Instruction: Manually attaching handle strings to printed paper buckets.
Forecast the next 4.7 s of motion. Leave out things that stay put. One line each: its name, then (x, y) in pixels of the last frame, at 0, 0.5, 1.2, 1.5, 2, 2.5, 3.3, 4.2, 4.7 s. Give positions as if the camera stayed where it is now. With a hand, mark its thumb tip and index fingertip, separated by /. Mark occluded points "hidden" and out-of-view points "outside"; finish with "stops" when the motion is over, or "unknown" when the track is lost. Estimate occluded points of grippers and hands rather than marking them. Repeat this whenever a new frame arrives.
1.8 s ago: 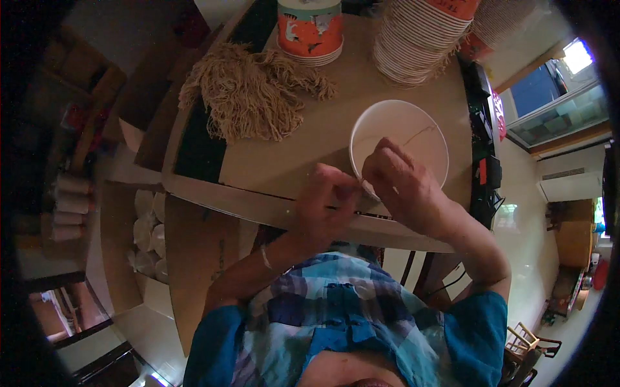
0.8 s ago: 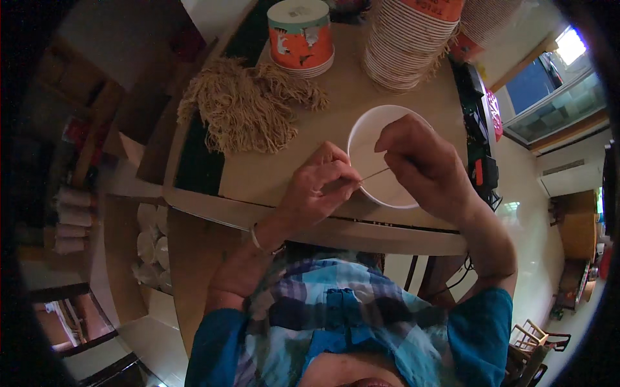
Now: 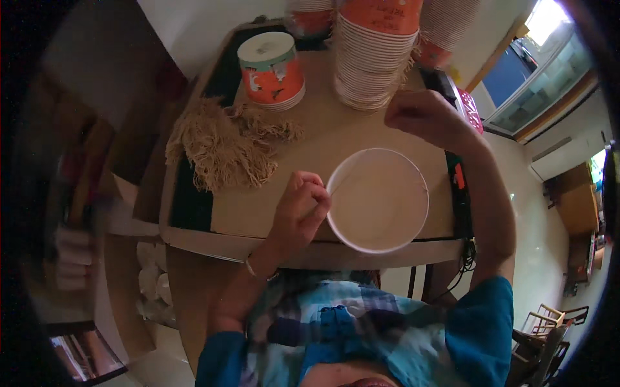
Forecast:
orange printed paper bucket: (377, 200) (380, 203) (384, 205) (381, 204) (381, 208) (478, 114) outside outside outside
tan twine handle string: (356, 161) (358, 159) (426, 196) hidden hidden hidden hidden hidden hidden
left hand: (327, 203)/(325, 199) (325, 193)/(321, 194) (343, 190)/(343, 172) (338, 189)/(339, 173) (337, 186)/(335, 181) (429, 84)/(425, 66) outside outside (332, 5)/outside
right hand: (394, 121)/(394, 119) (377, 158)/(377, 160) (417, 203)/(433, 183) (422, 186)/(430, 189) (426, 207)/(427, 209) (522, 138)/(525, 139) outside (426, 11)/(428, 3) (426, 19)/(427, 13)

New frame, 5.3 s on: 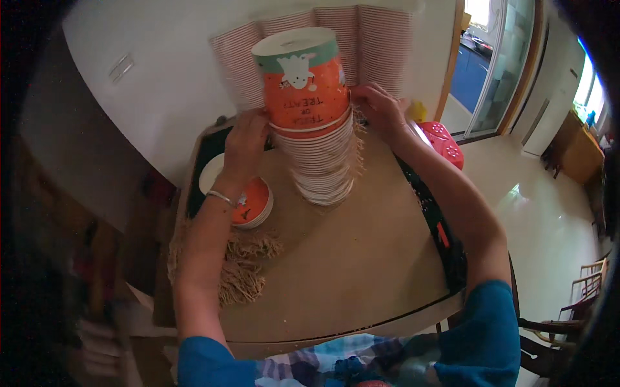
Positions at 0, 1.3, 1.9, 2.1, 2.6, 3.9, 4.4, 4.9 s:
orange printed paper bucket: (302, 81) (300, 87) (301, 87) (301, 88) (300, 90) (297, 94) stops
left hand: (260, 127)/(263, 119) (253, 125)/(250, 111) (267, 126)/(267, 109) (269, 124)/(268, 108) (266, 132)/(262, 117) (206, 200)/(201, 191) (232, 181)/(204, 159) (245, 181)/(216, 146)
right hand: (361, 100)/(352, 91) (350, 96)/(346, 91) (358, 100)/(351, 95) (356, 100)/(349, 94) (359, 109)/(358, 100) (324, 192)/(321, 181) (326, 251)/(325, 250) (300, 234)/(288, 219)

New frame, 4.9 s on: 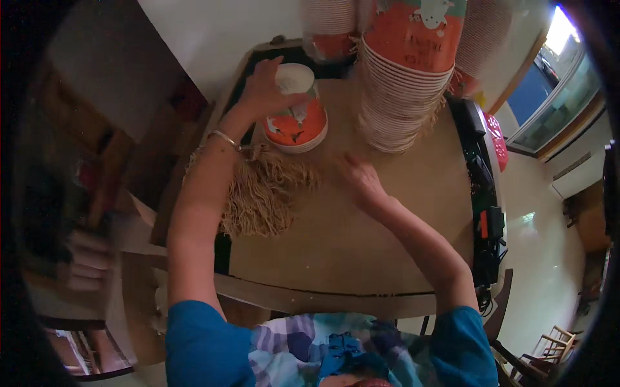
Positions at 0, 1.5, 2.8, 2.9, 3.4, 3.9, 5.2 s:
orange printed paper bucket: (294, 106) (301, 102) (295, 204) (298, 204) (300, 223) (343, 239) (352, 241)
left hand: (304, 100)/(278, 55) (295, 92)/(280, 50) (235, 192)/(238, 146) (239, 190)/(240, 146) (286, 262)/(226, 196) (255, 268)/(222, 244) (259, 229)/(259, 218)
right hand: (345, 175)/(337, 155) (326, 163)/(317, 142) (371, 195)/(368, 177) (373, 196)/(370, 182) (374, 201)/(354, 209) (384, 268)/(378, 264) outside/(447, 378)

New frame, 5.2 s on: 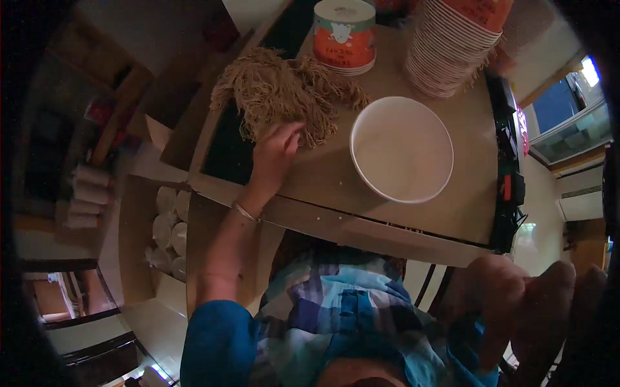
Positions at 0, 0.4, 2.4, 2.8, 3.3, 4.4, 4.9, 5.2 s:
tan twine handle string: hidden hidden (358, 196) (378, 185) (380, 194) (416, 158) (441, 128) (405, 164)
left hand: (297, 135)/(300, 124) (259, 130)/(259, 123) (341, 198)/(343, 191) (357, 164)/(352, 165) (384, 196)/(372, 199) (335, 148)/(338, 152) (323, 109)/(328, 111) (375, 118)/(379, 120)
right hand: (496, 335)/(489, 317) (501, 341)/(497, 328) (366, 211)/(365, 204) (391, 198)/(385, 196) (386, 207)/(380, 201) (484, 176)/(484, 177) (467, 119)/(462, 121) (425, 135)/(418, 129)

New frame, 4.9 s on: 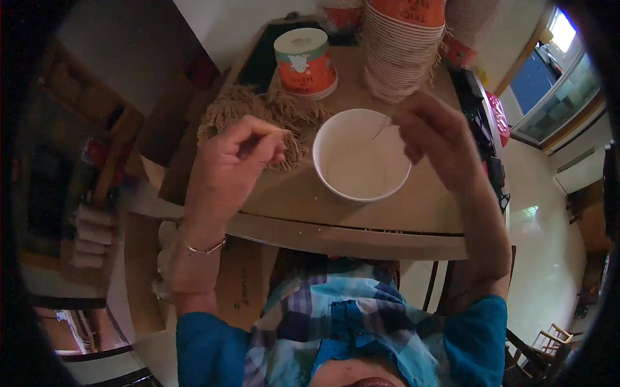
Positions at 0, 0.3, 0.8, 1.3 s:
tan twine handle string: (378, 131) (350, 169) (343, 147) (347, 172)
left hand: (275, 137)/(279, 137) (316, 136)/(320, 137) (332, 144)/(330, 140) (333, 152)/(329, 150)
right hand: (403, 116)/(400, 120) (374, 141)/(367, 137) (344, 152)/(340, 137) (346, 153)/(349, 152)

